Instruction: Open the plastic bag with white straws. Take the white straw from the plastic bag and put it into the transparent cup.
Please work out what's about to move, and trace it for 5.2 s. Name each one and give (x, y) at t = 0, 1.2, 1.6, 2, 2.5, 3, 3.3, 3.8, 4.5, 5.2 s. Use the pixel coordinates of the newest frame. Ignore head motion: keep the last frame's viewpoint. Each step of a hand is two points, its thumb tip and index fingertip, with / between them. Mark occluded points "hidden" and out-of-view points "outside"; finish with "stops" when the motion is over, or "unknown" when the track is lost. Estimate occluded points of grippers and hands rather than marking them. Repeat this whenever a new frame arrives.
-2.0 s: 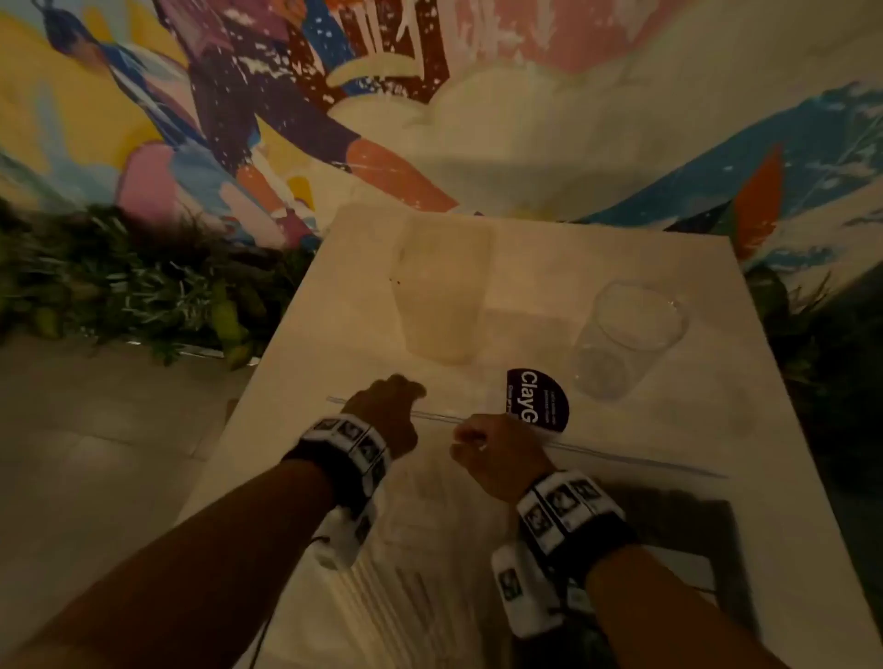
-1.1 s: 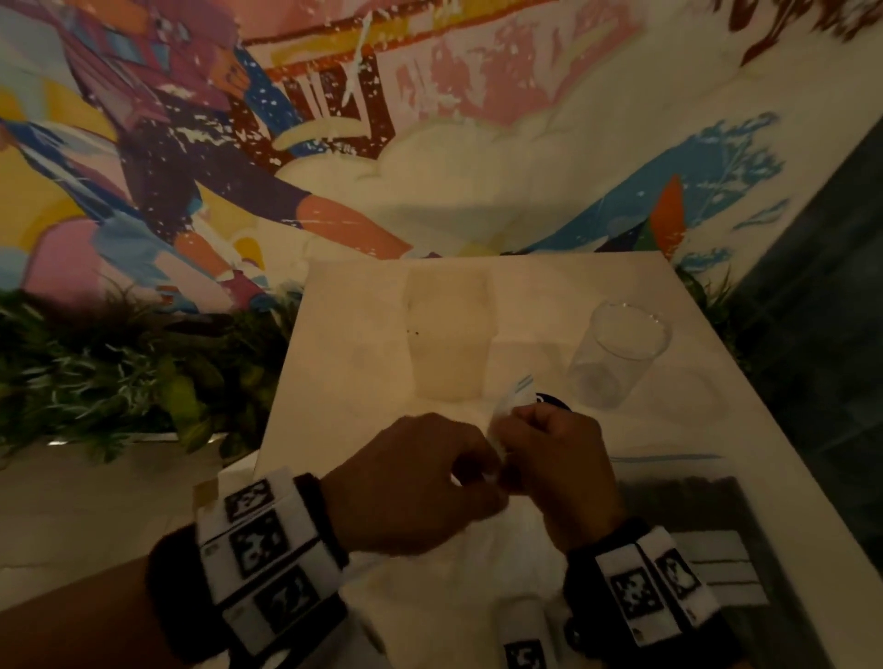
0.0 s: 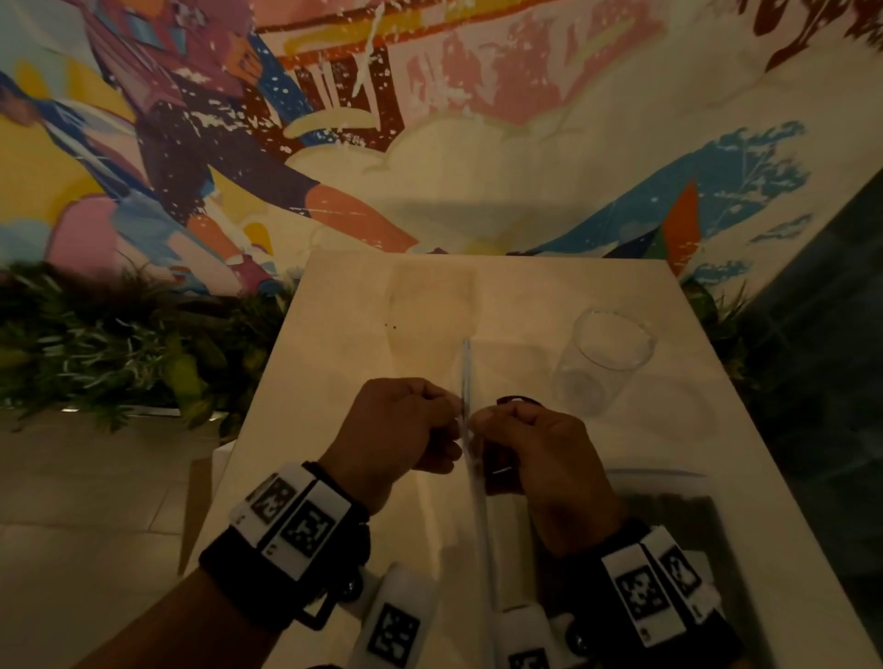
clear zip bag of white straws: (472, 517) (463, 525) (468, 527) (471, 527) (480, 504) (493, 509) (489, 507) (455, 503) (452, 474) (459, 476)
left hand: (451, 399)/(464, 415) (452, 409)/(458, 413) (445, 418)/(442, 444) (464, 446)/(460, 464) (428, 420)/(430, 431) (418, 541)/(422, 426) (459, 514)/(452, 446) (455, 518)/(431, 488) (434, 559)/(434, 472) (442, 546)/(415, 437)
right hand: (476, 414)/(465, 428) (467, 418)/(455, 428) (490, 428)/(477, 438) (474, 448)/(468, 454) (526, 442)/(516, 434) (531, 451)/(520, 444) (514, 439)/(504, 428) (474, 599)/(497, 493) (478, 538)/(473, 531) (476, 523)/(469, 521)

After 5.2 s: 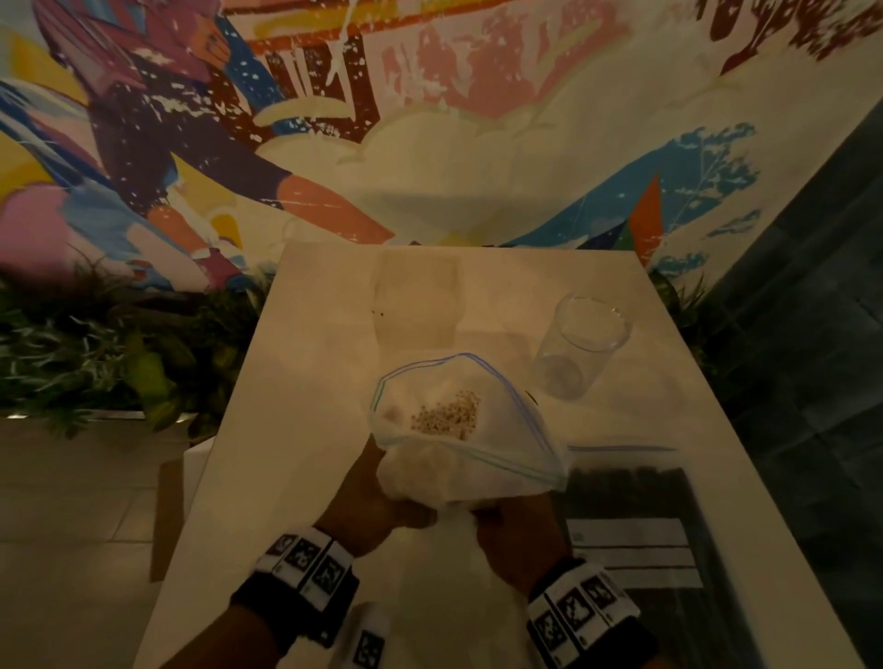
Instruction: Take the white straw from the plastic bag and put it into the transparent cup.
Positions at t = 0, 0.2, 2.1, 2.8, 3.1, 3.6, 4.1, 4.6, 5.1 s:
clear zip bag of white straws: (453, 455) (440, 454) (435, 496) (439, 496) (431, 497) (427, 482) (424, 466) (422, 464) (421, 455)
left hand: (439, 523)/(408, 420) (432, 500)/(415, 468) (429, 552)/(411, 476) (448, 555)/(428, 418) (441, 525)/(432, 441) (411, 492)/(408, 446) (428, 493)/(413, 418) (420, 477)/(408, 428) (418, 469)/(409, 431)
right hand: (471, 499)/(463, 499) (470, 493)/(469, 479) (474, 499)/(483, 391) (472, 504)/(459, 419) (471, 505)/(450, 429) (501, 517)/(477, 426) (452, 476)/(447, 434) (454, 468)/(447, 449) (466, 452)/(454, 440)

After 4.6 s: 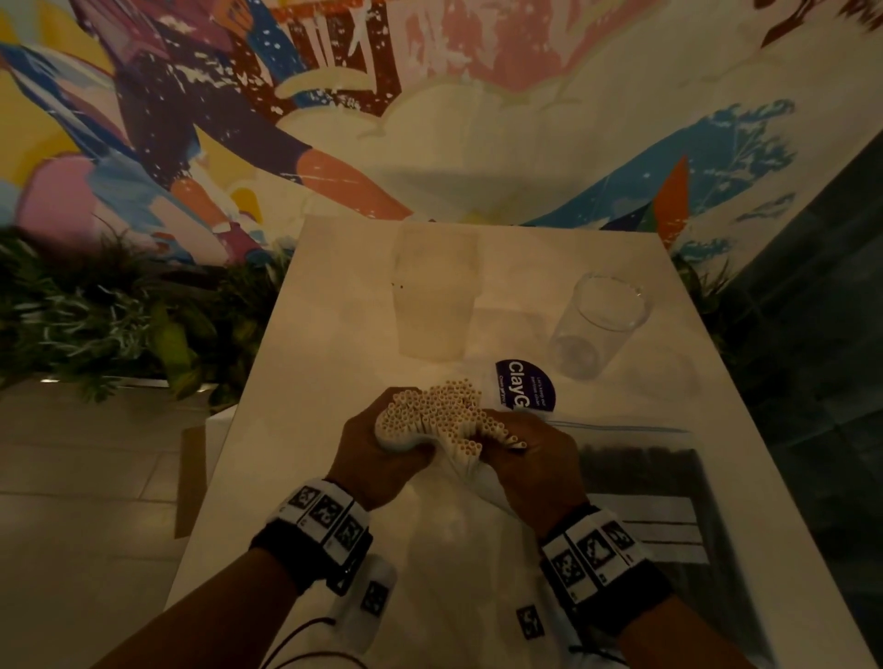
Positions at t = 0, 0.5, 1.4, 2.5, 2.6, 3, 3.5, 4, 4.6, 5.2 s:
bunch of white straws: hidden (497, 416) (500, 429) (534, 411) (569, 387) (700, 252) (632, 299) (595, 325) stops
left hand: (437, 443)/(425, 397) (434, 436)/(426, 399) (424, 443)/(411, 408) (405, 444)/(394, 420) (405, 444)/(396, 421) (403, 442)/(397, 419) (405, 442)/(400, 416) (407, 442)/(401, 418) (425, 451)/(393, 386) (443, 451)/(426, 392)
right hand: (469, 436)/(464, 417) (481, 421)/(469, 410) (473, 421)/(487, 423) (519, 396)/(532, 389) (546, 374)/(569, 365) (683, 222)/(704, 211) (640, 250)/(627, 273) (620, 268)/(683, 253) (458, 455)/(464, 392) (444, 428)/(443, 397)

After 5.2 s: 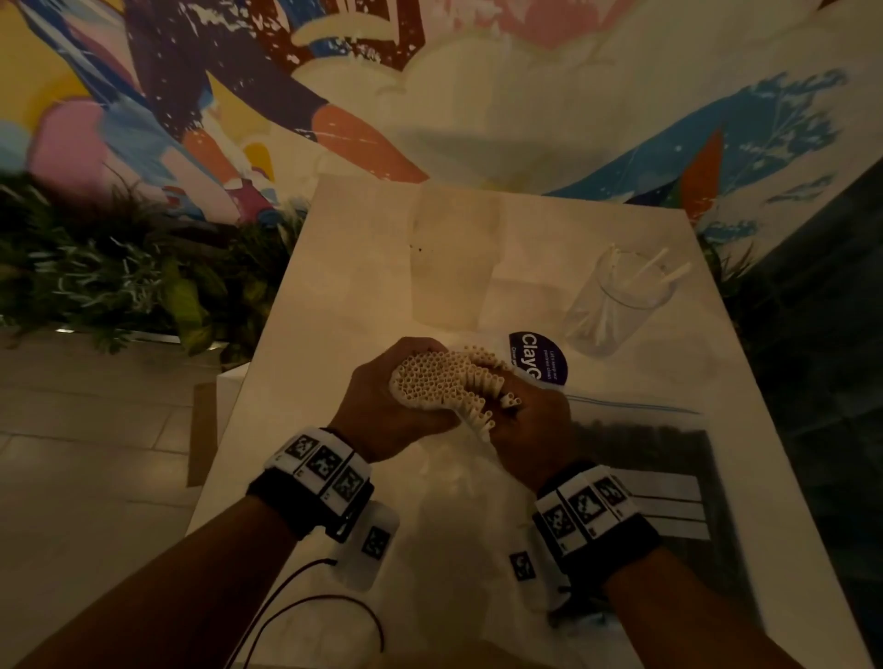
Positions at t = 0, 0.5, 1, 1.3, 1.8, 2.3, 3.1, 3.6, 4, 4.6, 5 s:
clear zip bag of white straws: (441, 393) (442, 393) (444, 399) (445, 401) (445, 400) (449, 405) (455, 409) (457, 409) (456, 409) (449, 407) (449, 394)
bunch of white straws: hidden (510, 399) (518, 396) (519, 399) (533, 394) (580, 363) (653, 276) (625, 296) hidden hidden hidden
left hand: (458, 416)/(442, 357) (436, 404)/(421, 367) (434, 411)/(418, 373) (431, 411)/(421, 374) (431, 415)/(418, 375) (428, 416)/(418, 377) (425, 419)/(415, 379) (426, 415)/(420, 378) (423, 417)/(417, 380) (423, 415)/(414, 377) (427, 402)/(420, 369)
right hand: (460, 393)/(459, 362) (478, 396)/(490, 384) (486, 391)/(500, 395) (480, 393)/(499, 400) (499, 387)/(503, 396) (559, 344)/(599, 342) (654, 236)/(661, 240) (690, 200)/(679, 229) (632, 247)/(667, 235) (547, 426)/(525, 355) (477, 408)/(488, 357)

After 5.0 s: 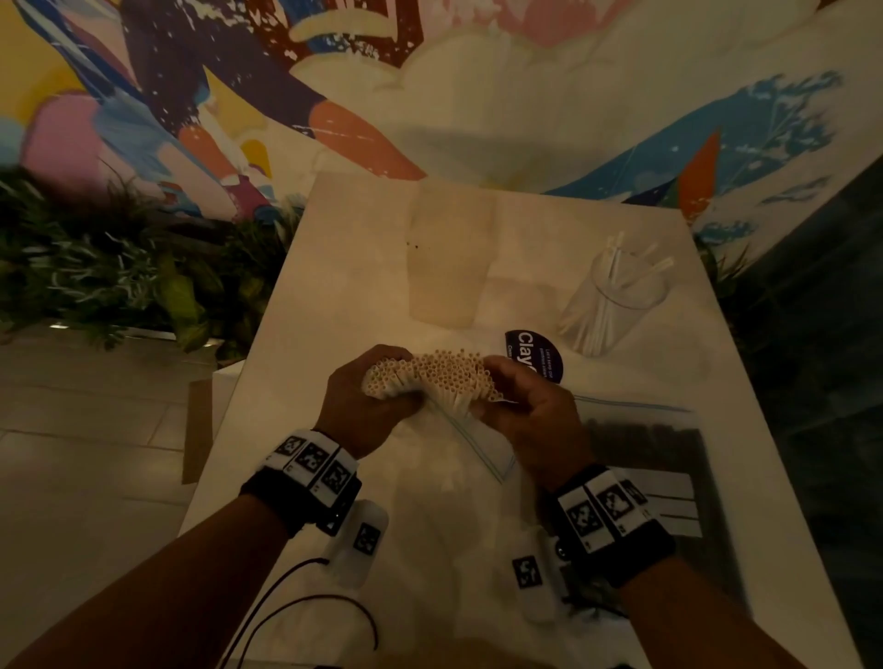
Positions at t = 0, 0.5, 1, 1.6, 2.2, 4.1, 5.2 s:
bunch of white straws: hidden (499, 380) (518, 377) (500, 396) (500, 393) (672, 243) (626, 292)
left hand: (423, 398)/(416, 366) (416, 396)/(408, 365) (427, 394)/(418, 365) (416, 404)/(410, 376) (413, 405)/(408, 379) (411, 413)/(408, 384) (413, 409)/(409, 377)
right hand: (472, 404)/(483, 354) (473, 378)/(476, 364) (491, 377)/(488, 367) (466, 400)/(471, 383) (480, 385)/(483, 380) (607, 241)/(617, 233) (656, 228)/(659, 240)

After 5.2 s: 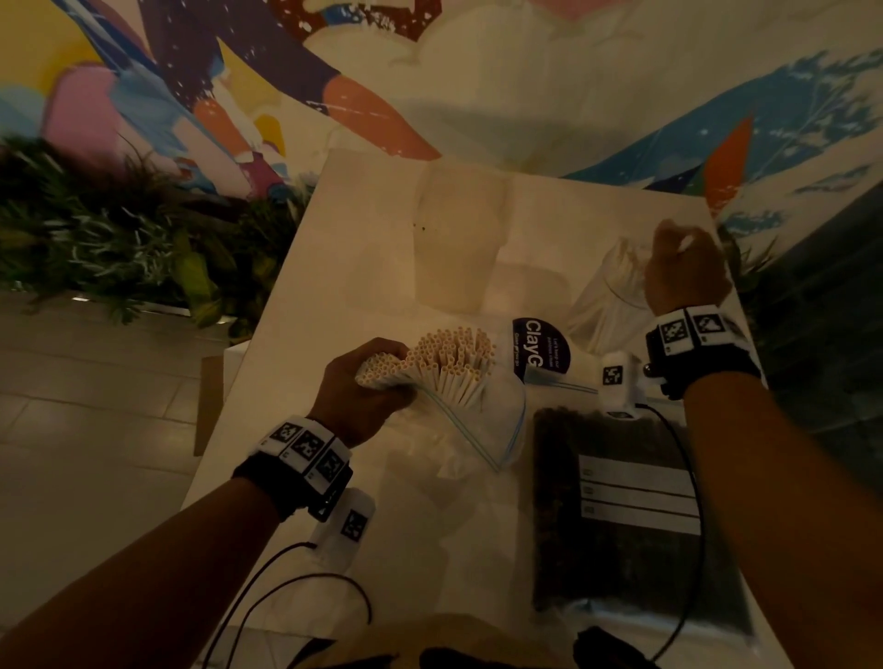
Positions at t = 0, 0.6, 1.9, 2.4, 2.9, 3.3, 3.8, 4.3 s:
bunch of white straws: hidden hidden (509, 377) (504, 377) (501, 388) (554, 355) (768, 209) (708, 230)
right hand: (672, 216)/(676, 229) (571, 291)/(618, 233) (461, 395)/(483, 390) (469, 378)/(482, 389) (467, 386)/(481, 386) (504, 359)/(529, 354) (763, 175)/(814, 157) (680, 205)/(722, 193)

